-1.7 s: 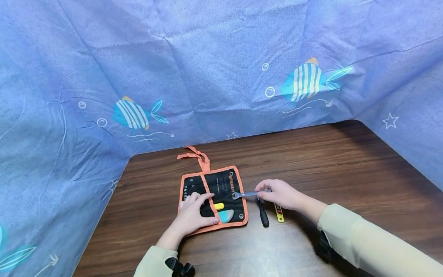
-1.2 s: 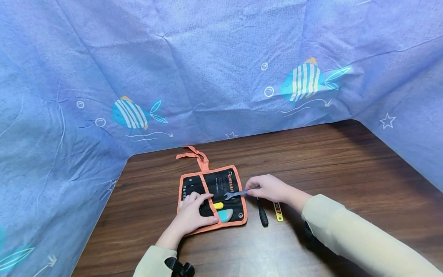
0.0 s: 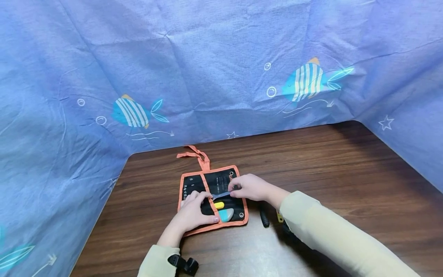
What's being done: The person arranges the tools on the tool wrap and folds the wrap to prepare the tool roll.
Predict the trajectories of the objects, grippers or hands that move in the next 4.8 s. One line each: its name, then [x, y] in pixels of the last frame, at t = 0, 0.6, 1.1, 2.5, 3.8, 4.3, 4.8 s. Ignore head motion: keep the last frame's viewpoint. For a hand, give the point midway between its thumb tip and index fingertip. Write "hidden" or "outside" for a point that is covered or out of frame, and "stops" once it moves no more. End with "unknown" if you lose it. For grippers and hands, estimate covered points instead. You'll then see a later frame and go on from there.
right hand: [230, 195] [221, 196] [235, 195] [239, 197] [226, 199] [222, 199] [226, 196]

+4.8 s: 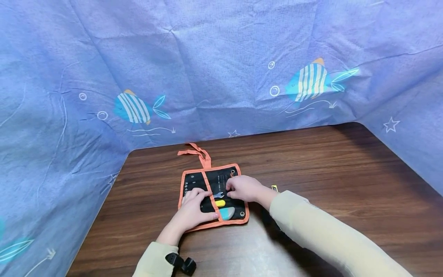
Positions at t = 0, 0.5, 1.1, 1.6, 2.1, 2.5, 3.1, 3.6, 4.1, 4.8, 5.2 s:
yellow utility knife: [275, 189] [275, 189] [275, 189] [275, 189] [287, 203] [289, 204] [286, 201] [277, 194] [259, 187] [241, 184] [237, 186]
right hand: [227, 194] [253, 186] [275, 191] [278, 200] [278, 201] [279, 199] [280, 198] [274, 192] [258, 186] [242, 184] [236, 186]

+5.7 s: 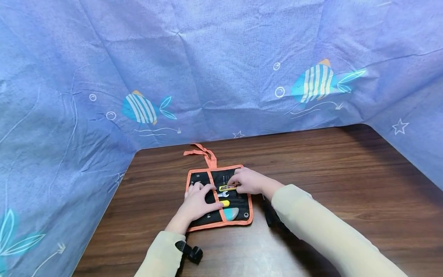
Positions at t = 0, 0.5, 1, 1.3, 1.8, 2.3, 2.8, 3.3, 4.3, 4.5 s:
yellow utility knife: [231, 188] [227, 187] [225, 187] [225, 187] [225, 187] [225, 187] [224, 187] [227, 186] [220, 188] [220, 188]
right hand: [232, 189] [228, 188] [225, 188] [225, 188] [225, 188] [225, 187] [222, 189] [239, 188] [226, 190] [224, 191]

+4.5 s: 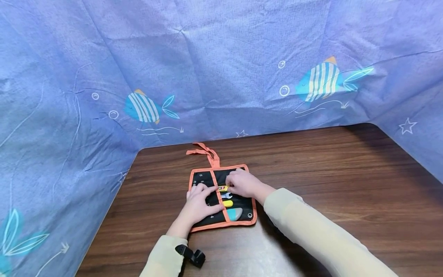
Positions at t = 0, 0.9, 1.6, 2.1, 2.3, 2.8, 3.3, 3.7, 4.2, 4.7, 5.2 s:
right hand: [227, 191] [222, 192] [223, 191] [237, 184] [245, 184] [264, 189] [269, 200] [267, 204] [272, 203] stops

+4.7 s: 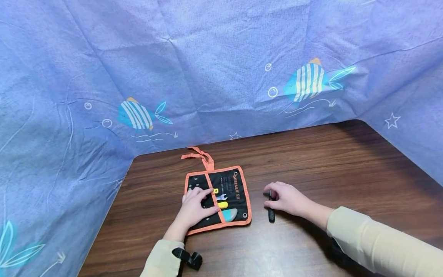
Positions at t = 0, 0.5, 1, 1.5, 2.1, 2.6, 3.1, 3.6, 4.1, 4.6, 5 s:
black screwdriver: [271, 209] [271, 207] [268, 194] [253, 186] [244, 183] [236, 179] [228, 182] [228, 184] [232, 183] stops
left hand: [217, 200] [217, 200] [217, 200] [217, 200] [216, 199] [216, 199] [214, 196] [213, 192] [214, 191] stops
right hand: [266, 200] [267, 199] [267, 193] [254, 188] [244, 185] [237, 182] [229, 183] [225, 185] [239, 184] stops

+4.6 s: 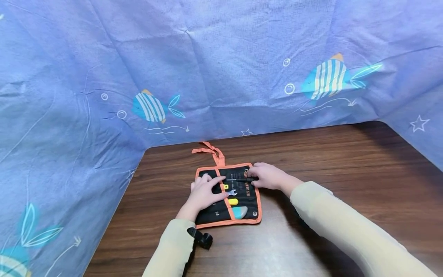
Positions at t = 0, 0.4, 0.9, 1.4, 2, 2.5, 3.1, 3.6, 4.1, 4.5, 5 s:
black screwdriver: [244, 179] [243, 179] [238, 179] [232, 179] [231, 179] [226, 179] stops
right hand: [251, 181] [249, 181] [242, 181] [232, 182] [236, 181] [229, 182] [223, 181] [225, 180] [225, 180] [226, 180] [238, 190]

